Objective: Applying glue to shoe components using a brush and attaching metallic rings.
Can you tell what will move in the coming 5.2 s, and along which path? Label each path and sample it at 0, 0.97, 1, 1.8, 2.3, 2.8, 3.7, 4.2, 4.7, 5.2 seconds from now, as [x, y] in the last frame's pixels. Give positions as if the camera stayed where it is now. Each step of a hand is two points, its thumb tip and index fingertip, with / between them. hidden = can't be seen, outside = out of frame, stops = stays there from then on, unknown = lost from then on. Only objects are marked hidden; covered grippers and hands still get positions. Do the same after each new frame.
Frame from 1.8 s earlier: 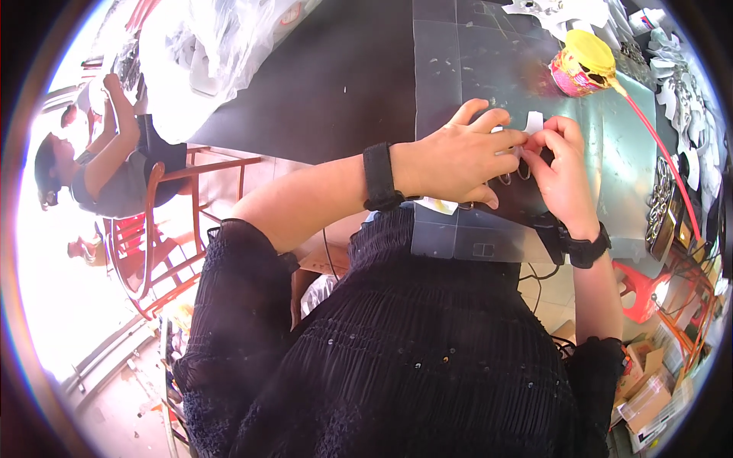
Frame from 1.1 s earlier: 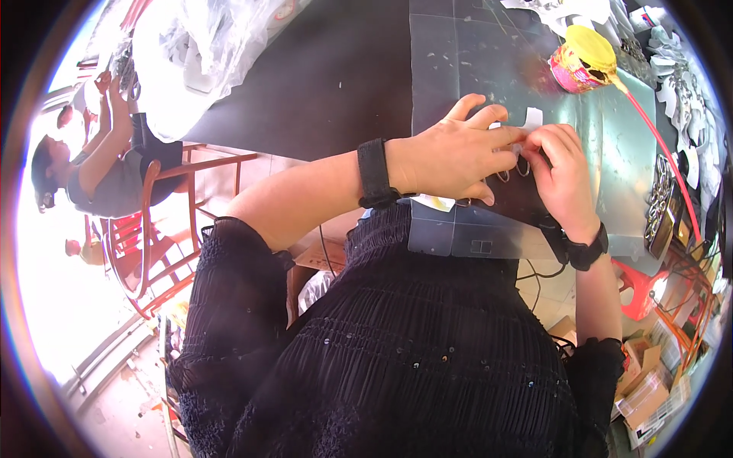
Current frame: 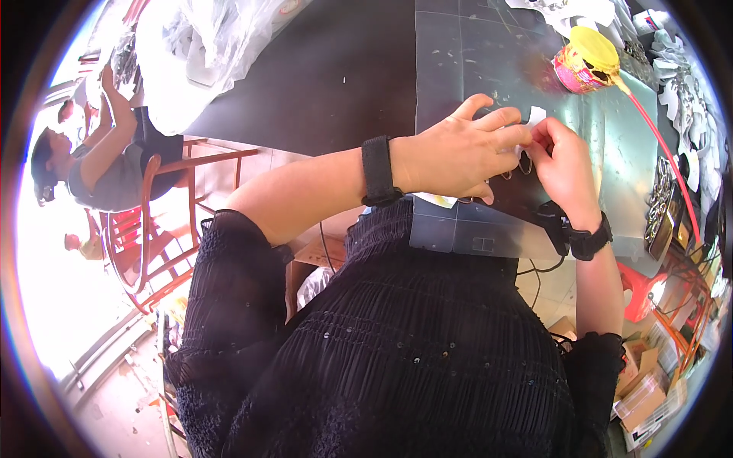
white notched shoe piece with metal rings: [533, 119] [530, 134] [530, 134] [530, 130] stops
right hand: [530, 143]/[533, 140] [535, 149]/[539, 141] [537, 149]/[541, 141] [535, 145]/[543, 147] [537, 143]/[545, 142] [533, 143]/[558, 136] [543, 141]/[556, 130] [534, 148]/[547, 132] [553, 146]/[556, 134] [541, 155]/[542, 145]

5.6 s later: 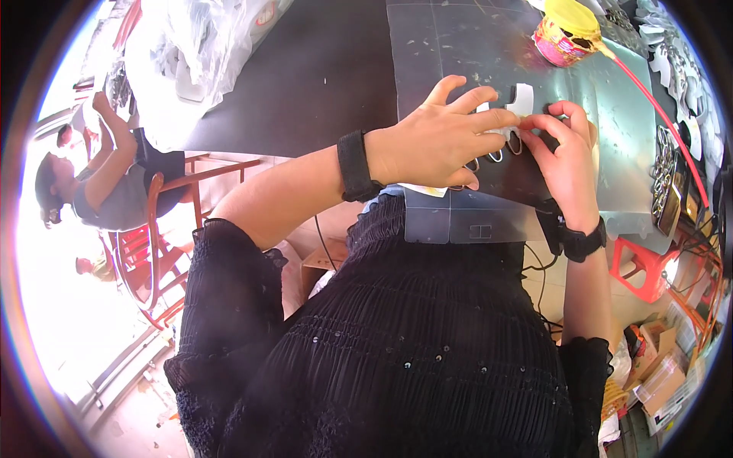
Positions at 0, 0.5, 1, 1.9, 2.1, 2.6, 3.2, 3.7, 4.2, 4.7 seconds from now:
white notched shoe piece with metal rings: [519, 106] [515, 113] [514, 111] [515, 111] [511, 115] [516, 114] [516, 114] [490, 132] [478, 135] [462, 141]
left hand: [469, 181]/[499, 147] [469, 179]/[500, 143] [469, 179]/[499, 144] [467, 180]/[501, 141] [469, 179]/[501, 140] [470, 180]/[499, 143] [476, 176]/[498, 141] [469, 170]/[486, 129] [431, 195]/[453, 156] [505, 120]/[529, 81]

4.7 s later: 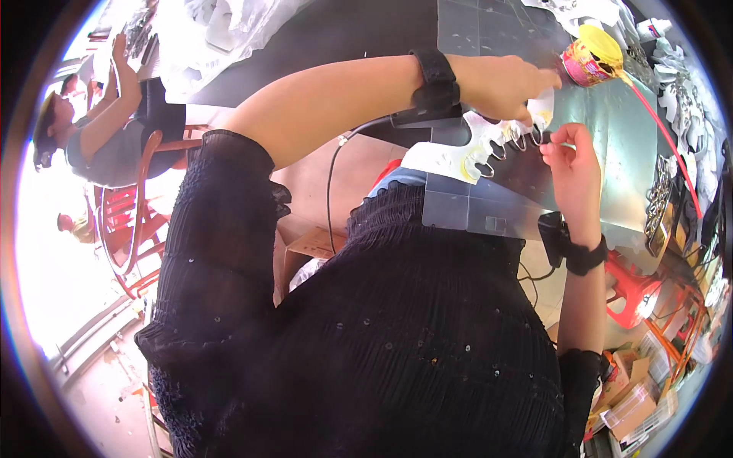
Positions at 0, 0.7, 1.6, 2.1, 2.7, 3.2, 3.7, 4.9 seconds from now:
white notched shoe piece with metal rings: [483, 137] [471, 130] [525, 126] [525, 143] [518, 160] [517, 160] [519, 157] [537, 137]
left hand: [527, 124]/[553, 94] [535, 109]/[534, 101] [503, 106]/[524, 94] [512, 130]/[529, 124] [519, 147]/[555, 121] [515, 143]/[543, 121] [518, 145]/[539, 119] [517, 146]/[530, 135]
right hand: [547, 146]/[555, 134] [466, 180]/[459, 166] [545, 151]/[554, 141] [529, 142]/[535, 138] [532, 148]/[534, 141] [533, 149]/[536, 142] [538, 147]/[544, 146] [626, 132]/[626, 124]

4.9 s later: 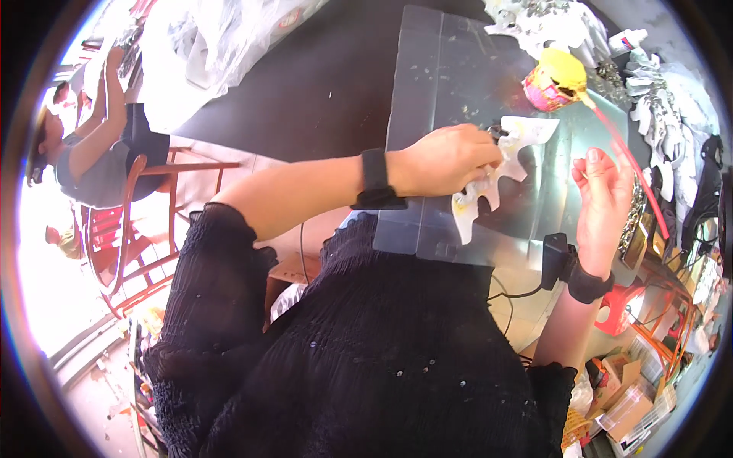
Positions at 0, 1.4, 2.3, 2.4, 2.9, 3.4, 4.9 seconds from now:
red-handled glue brush: [632, 160] [677, 180] [592, 202] [583, 202] [580, 207] [581, 211] [577, 231]
left hand: [478, 177]/[490, 167] [550, 119]/[538, 53] [446, 184]/[461, 163] [449, 206]/[466, 180] [450, 214]/[469, 186] [448, 214]/[469, 185] [437, 235]/[459, 203]
right hand: [588, 155]/[589, 146] [692, 201]/[680, 184] [622, 214]/[608, 203] [614, 211]/[599, 202] [605, 212]/[591, 205] [604, 215]/[591, 207] [614, 246]/[602, 241]

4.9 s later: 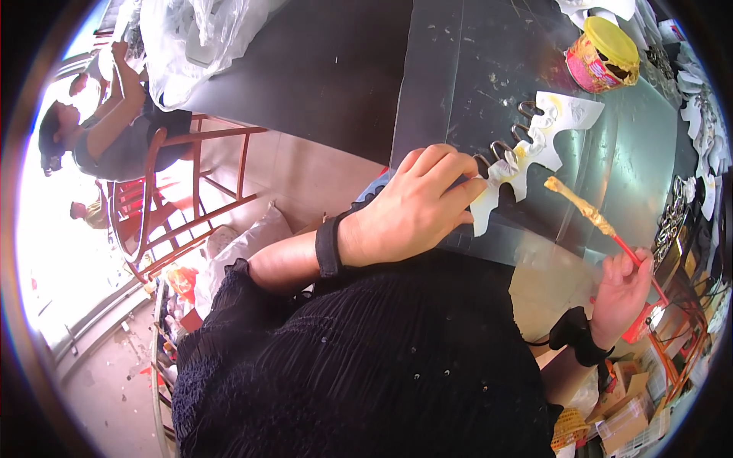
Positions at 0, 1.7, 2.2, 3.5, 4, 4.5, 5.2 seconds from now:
white notched shoe piece with metal rings: [522, 157] [525, 156] [525, 156] [528, 151] [531, 155] [553, 151] [652, 161]
red-handled glue brush: [614, 235] [698, 146] [697, 143] [693, 155] stops
left hand: [457, 220]/[484, 187] [444, 211]/[460, 179] [446, 211]/[463, 183] [449, 176]/[460, 158] [442, 184]/[455, 165] [438, 188]/[454, 167] [430, 192]/[446, 171]
right hand: [650, 262]/[639, 252] [695, 135]/[685, 120] [672, 108]/[664, 100] [564, 153]/[571, 154] [606, 159]/[621, 143] [625, 158]/[620, 145] [696, 161]/[691, 147]

